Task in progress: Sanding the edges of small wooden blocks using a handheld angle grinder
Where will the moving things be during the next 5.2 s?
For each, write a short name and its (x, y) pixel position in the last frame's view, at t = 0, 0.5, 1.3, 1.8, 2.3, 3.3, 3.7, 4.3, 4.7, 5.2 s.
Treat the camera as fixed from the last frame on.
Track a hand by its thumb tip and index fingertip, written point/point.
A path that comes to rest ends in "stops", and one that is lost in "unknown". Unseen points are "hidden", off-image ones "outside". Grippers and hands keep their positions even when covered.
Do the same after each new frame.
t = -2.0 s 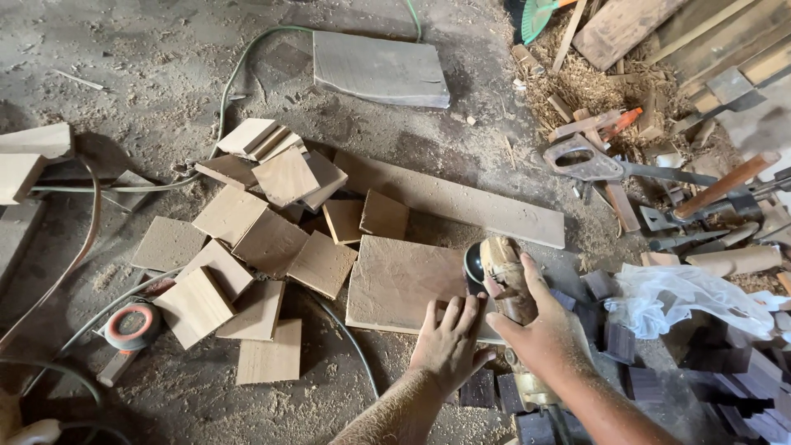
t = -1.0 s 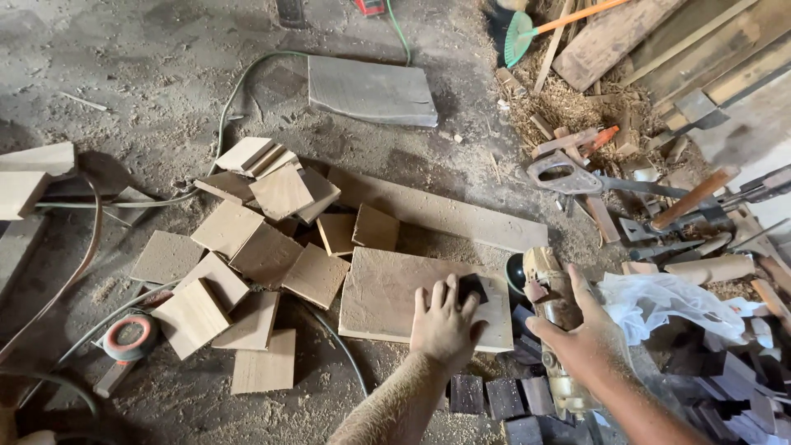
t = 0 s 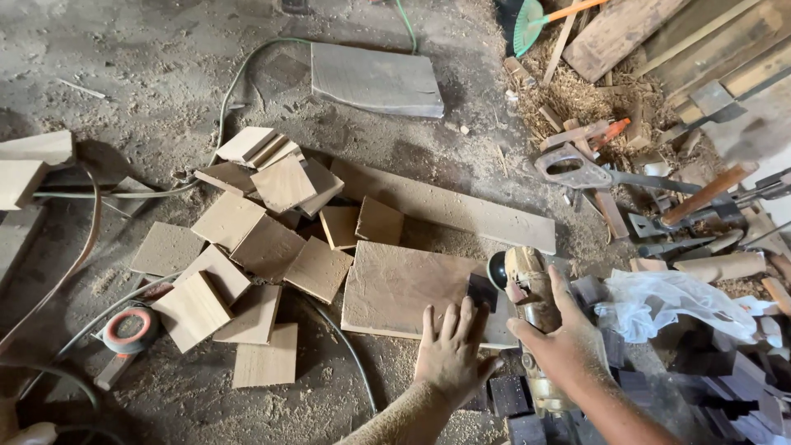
small dark wooden block: (482, 292) (478, 290) hidden hidden (428, 187) (467, 295) (466, 297) stops
left hand: (503, 357)/(482, 302) (501, 359)/(481, 301) (405, 234)/(396, 210) (397, 186)/(375, 190) (404, 166)/(428, 163) (482, 337)/(457, 298) (484, 366)/(465, 310) stops
right hand: (514, 329)/(558, 264) (506, 327)/(550, 266) (591, 283)/(663, 224) (611, 337)/(668, 267) (613, 342)/(666, 264) (531, 332)/(581, 271) (508, 339)/(556, 278) (497, 345)/(534, 279) (482, 341)/(514, 275) (483, 337)/(520, 272)

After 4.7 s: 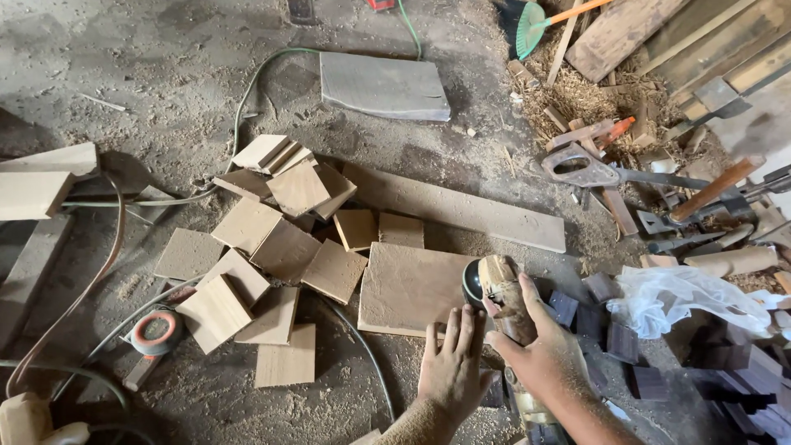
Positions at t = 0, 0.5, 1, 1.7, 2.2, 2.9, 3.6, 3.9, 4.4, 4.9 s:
small dark wooden block: (473, 300) (474, 299) (473, 299) (474, 302) (475, 304) (477, 300) (487, 297) stops
left hand: (495, 372)/(478, 311) (496, 371)/(479, 312) (489, 367)/(478, 312) (487, 369)/(479, 314) (485, 370)/(481, 316) (480, 372)/(480, 315) (493, 365)/(486, 312) (508, 352)/(490, 305) (511, 357)/(487, 305) (508, 370)/(492, 310)
right hand: (498, 341)/(527, 275) (499, 337)/(534, 272) (501, 342)/(533, 275) (494, 340)/(524, 273) (499, 345)/(526, 278) (507, 339)/(541, 276) (526, 330)/(579, 275) (541, 336)/(586, 280) (530, 337)/(579, 282) (520, 340)/(557, 282)

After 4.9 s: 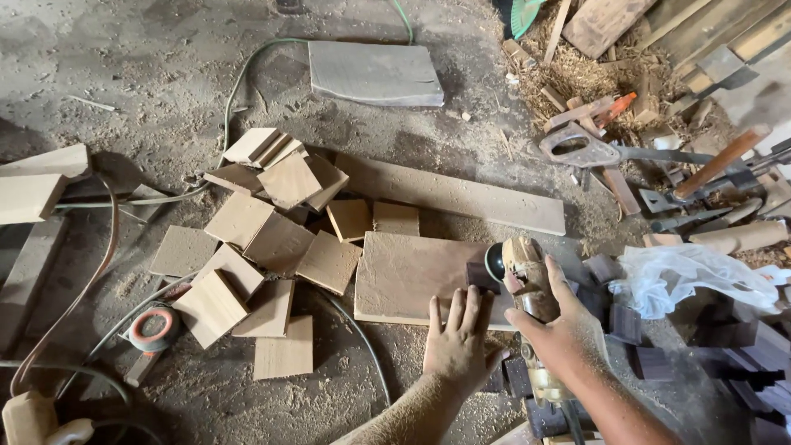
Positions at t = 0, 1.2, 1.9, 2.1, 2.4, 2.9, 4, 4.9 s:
small dark wooden block: (482, 277) (479, 276) (477, 278) (476, 277) (478, 276) (482, 275) hidden (507, 297)
left hand: (506, 349)/(488, 291) (502, 349)/(486, 292) (501, 355)/(495, 308) (502, 355)/(494, 309) (500, 355)/(490, 312) (502, 355)/(494, 301) (611, 435)/(589, 405) (506, 302)/(505, 293)
right hand: (514, 318)/(551, 259) (507, 315)/(541, 251) (495, 307)/(535, 247) (494, 310)/(532, 248) (487, 311)/(516, 244) (526, 310)/(572, 250) outside/(779, 329) (650, 391)/(688, 311)

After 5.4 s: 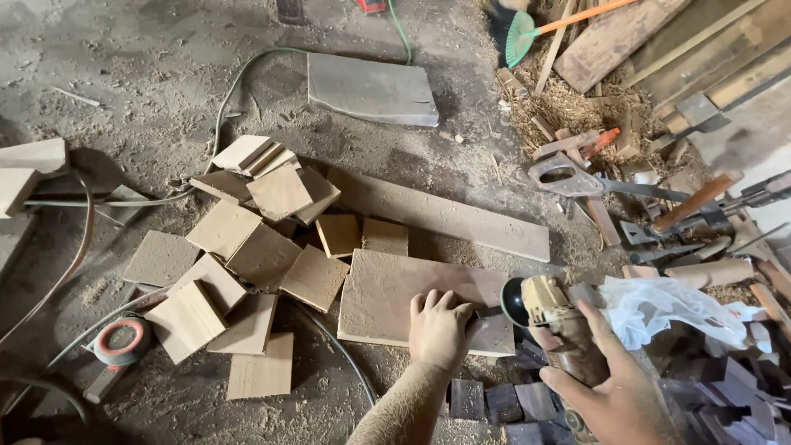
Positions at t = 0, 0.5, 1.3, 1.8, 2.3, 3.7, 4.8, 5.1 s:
left hand: (487, 321)/(474, 310) (483, 318)/(472, 309) (481, 318)/(468, 316) (479, 318)/(468, 315) (478, 317)/(468, 314) (482, 318)/(479, 307) (481, 322)/(475, 313) (471, 323)/(475, 311)
right hand: (552, 378)/(578, 308) (535, 378)/(558, 299) (527, 381)/(540, 298) (527, 383)/(542, 300) (537, 368)/(561, 289) (548, 363)/(574, 288) (569, 373)/(609, 299) (574, 387)/(611, 309)

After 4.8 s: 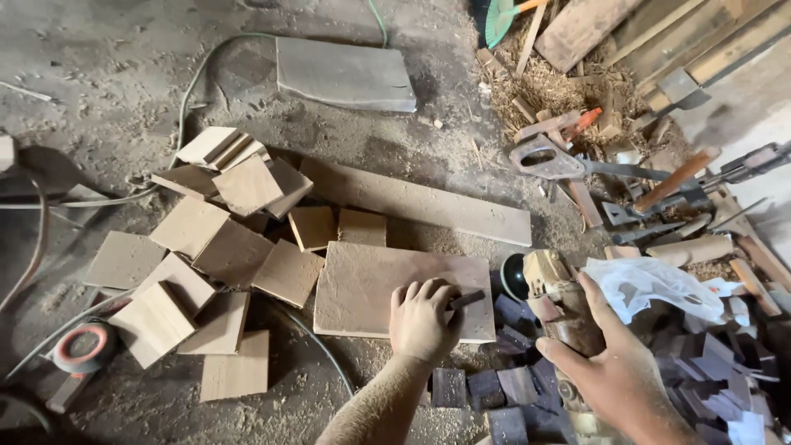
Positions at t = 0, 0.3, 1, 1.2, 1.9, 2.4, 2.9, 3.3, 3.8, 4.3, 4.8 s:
right hand: (546, 350)/(586, 274) (551, 363)/(587, 285) (525, 355)/(549, 282) (519, 356)/(541, 279) (530, 343)/(560, 269) (547, 358)/(585, 281) (525, 353)/(551, 278) (509, 359)/(529, 277) (513, 357)/(536, 278) (512, 359)/(531, 278) (549, 354)/(588, 277)

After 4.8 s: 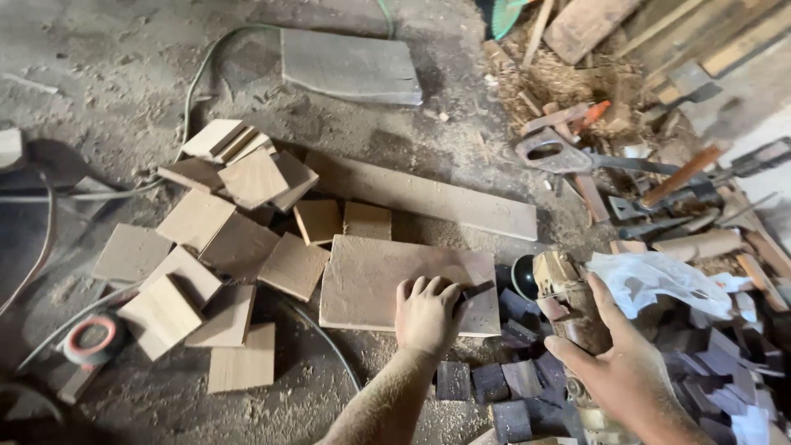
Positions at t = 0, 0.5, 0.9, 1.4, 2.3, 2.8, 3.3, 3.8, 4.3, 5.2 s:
left hand: (472, 300)/(460, 292) (470, 303)/(469, 286) (467, 306)/(461, 289) (478, 305)/(468, 293) (472, 301)/(462, 293) (461, 298)/(471, 275) (463, 304)/(467, 290) (475, 330)/(475, 299) stops
right hand: (555, 350)/(595, 273) (603, 366)/(626, 307) (601, 366)/(621, 312) (540, 358)/(581, 284) (512, 349)/(543, 273) (559, 347)/(605, 286) (523, 324)/(564, 259) (503, 334)/(544, 275) (495, 331)/(537, 270) (492, 330)/(530, 267)

